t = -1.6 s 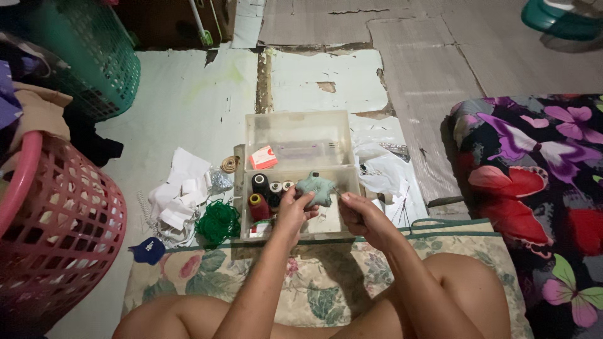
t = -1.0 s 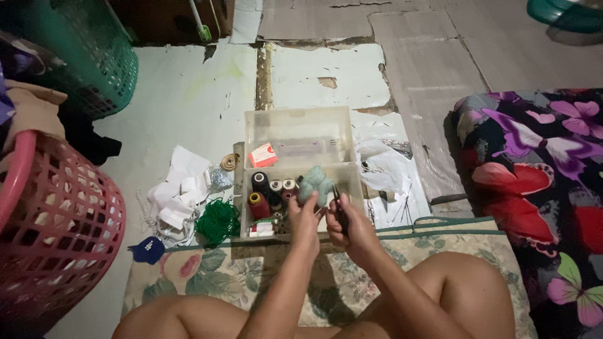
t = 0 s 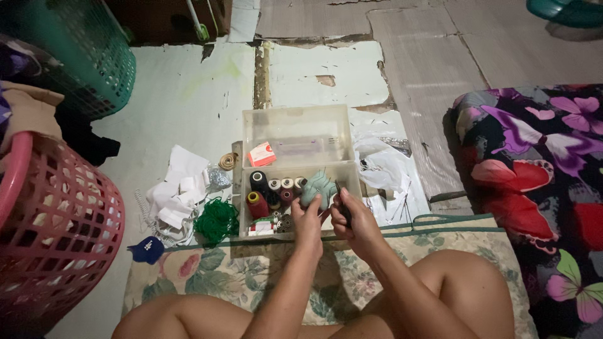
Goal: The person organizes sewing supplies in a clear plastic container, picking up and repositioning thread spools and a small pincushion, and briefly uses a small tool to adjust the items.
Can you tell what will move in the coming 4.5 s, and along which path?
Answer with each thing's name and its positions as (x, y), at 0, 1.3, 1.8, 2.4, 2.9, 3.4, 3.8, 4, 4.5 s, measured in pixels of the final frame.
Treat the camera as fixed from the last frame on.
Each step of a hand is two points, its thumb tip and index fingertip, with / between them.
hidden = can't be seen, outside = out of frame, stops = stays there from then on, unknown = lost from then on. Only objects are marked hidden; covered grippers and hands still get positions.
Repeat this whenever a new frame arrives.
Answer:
pale green star-shaped pincushion: (318, 189) (322, 220) (321, 225) (319, 230) (319, 230) (319, 232) stops
black thread snips: (344, 207) (347, 214) (369, 202) (346, 218) (347, 217) (344, 221) stops
left hand: (317, 195)/(311, 193) (324, 220)/(326, 204) (339, 207)/(336, 195) (334, 201)/(330, 196) (336, 201)/(332, 197) (338, 206)/(334, 202) stops
right hand: (347, 189)/(339, 204) (331, 224)/(335, 222) (350, 204)/(353, 202) (344, 214)/(347, 233) (347, 211)/(349, 230) (345, 215)/(346, 234) (343, 216)/(345, 235) (342, 215)/(345, 234) (343, 217)/(350, 235)

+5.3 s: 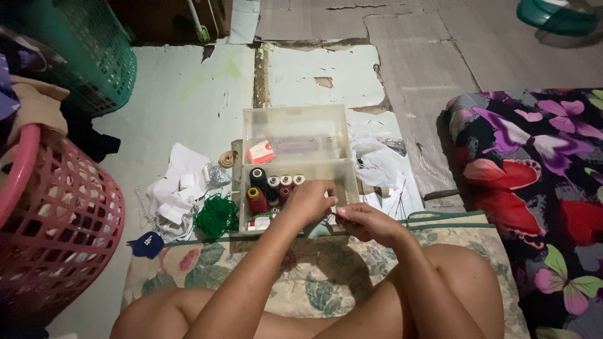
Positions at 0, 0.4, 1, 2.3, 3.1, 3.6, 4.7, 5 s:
pale green star-shaped pincushion: (318, 229) (318, 228) (316, 226) (320, 225) (321, 224) (324, 231) (318, 221) (318, 217)
black thread snips: (339, 217) (343, 214) (338, 214) (347, 201) (345, 204) (354, 200) (368, 198) (344, 213)
left hand: (334, 202)/(331, 197) (333, 200)/(330, 198) (332, 196)/(329, 196) (329, 197)/(334, 193) (332, 204)/(331, 201) (334, 214)/(331, 209) (325, 197)/(325, 196) (325, 197)/(325, 196)
right hand: (340, 209)/(348, 225) (344, 205)/(347, 225) (343, 207)/(346, 225) (348, 191)/(349, 210) (347, 193)/(347, 211) (353, 188)/(355, 207) (356, 194)/(357, 192) (336, 213)/(334, 209)

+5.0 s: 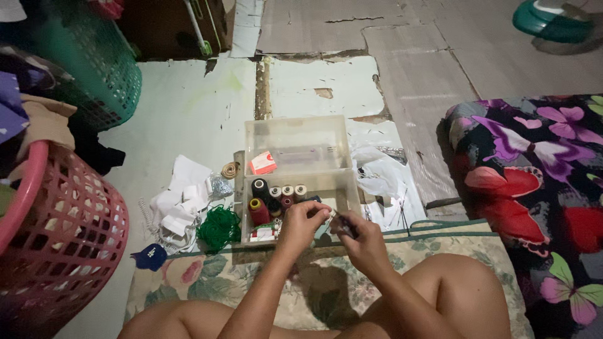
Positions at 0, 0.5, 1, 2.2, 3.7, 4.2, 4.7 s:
pale green star-shaped pincushion: (320, 231) (319, 237) hidden (328, 236) (328, 233) (321, 239) (315, 245)
black thread snips: (347, 227) (339, 234) (341, 237) (363, 218) (360, 219) (349, 220) (337, 233)
left hand: (327, 211)/(327, 209) (328, 209)/(328, 207) (411, 140)/(409, 138) (323, 237)/(330, 212) (338, 238)/(326, 230) (330, 224)/(325, 224) (324, 219)/(315, 224)
right hand: (338, 227)/(336, 223) (338, 240)/(332, 225) (339, 244)/(331, 227) (351, 215)/(354, 212) (348, 221)/(347, 223) (343, 223)/(345, 234) (339, 230)/(342, 245)

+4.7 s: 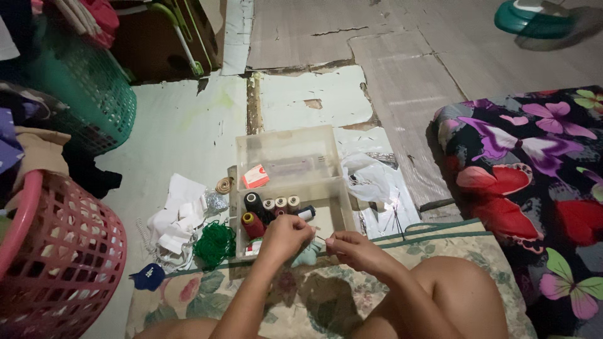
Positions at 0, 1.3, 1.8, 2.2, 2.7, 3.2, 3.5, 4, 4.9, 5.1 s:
pale green star-shaped pincushion: (305, 255) (311, 254) (311, 255) (308, 251) (305, 252) (304, 250) (304, 246) (306, 237) (302, 231) (301, 229)
left hand: (312, 229)/(305, 234) (322, 229)/(315, 231) (321, 228)/(315, 231) (318, 220)/(316, 228) (324, 172)/(320, 177) (323, 171)/(322, 165) (291, 260)/(285, 251) (301, 248)/(296, 246) (302, 244)/(296, 233) (296, 245)/(297, 238)
right hand: (327, 239)/(332, 253) (326, 237)/(334, 246) (326, 236)/(334, 245) (324, 234)/(333, 245) (314, 252)/(325, 246) (316, 251)/(328, 248) (317, 247)/(328, 246) (318, 254)/(323, 248) (315, 243)/(319, 241) (316, 246)/(319, 242)

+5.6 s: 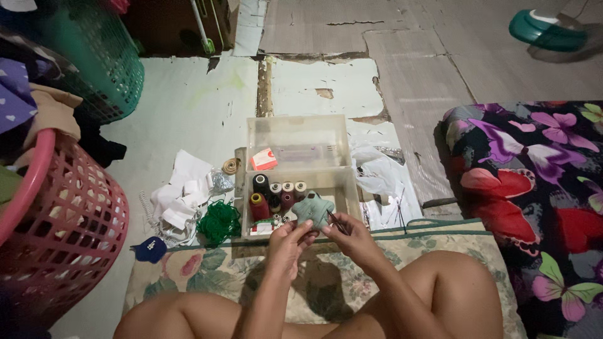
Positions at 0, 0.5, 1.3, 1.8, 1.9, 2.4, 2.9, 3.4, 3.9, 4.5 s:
pale green star-shaped pincushion: (313, 210) (312, 209) (299, 207) (300, 206) (301, 202) (302, 201) (300, 201) (302, 203) (300, 204) (307, 201)
black thread snips: (337, 223) (340, 221) (314, 224) (313, 220) (312, 215) (312, 214) (313, 215) (312, 215) (330, 217) (339, 211)
left hand: (308, 223)/(310, 221) (309, 218)/(309, 219) (301, 217)/(297, 224) (301, 214)/(298, 218) (301, 210)/(298, 215) (301, 209)/(298, 213) (301, 209)/(298, 214) (303, 210)/(299, 214) (293, 212)/(294, 213) (293, 210)/(302, 214)
right hand: (325, 228)/(326, 226) (327, 226)/(327, 219) (309, 232)/(318, 231) (311, 225)/(321, 226) (310, 221)/(320, 222) (310, 220)/(319, 220) (310, 221)/(321, 221) (311, 220)/(321, 221) (318, 215)/(325, 218) (325, 212)/(321, 208)

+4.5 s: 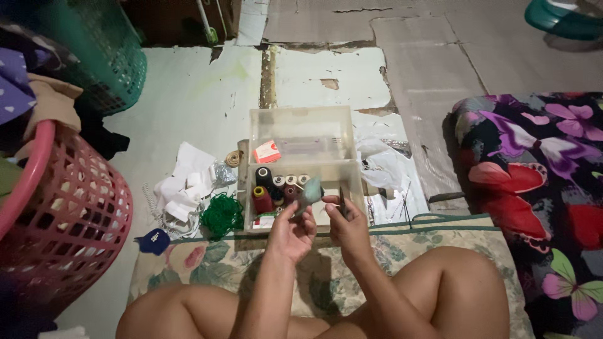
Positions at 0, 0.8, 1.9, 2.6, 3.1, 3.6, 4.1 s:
left hand: (296, 202)/(305, 207) (310, 200)/(312, 204) (316, 201)/(314, 204) (320, 208)/(318, 210) (316, 207)/(309, 200) stops
right hand: (328, 205)/(324, 201) (328, 209)/(324, 207) (338, 206)/(339, 219) (338, 201)/(338, 210) (335, 203)/(340, 214) (335, 204)/(339, 218) (338, 204)/(337, 206)

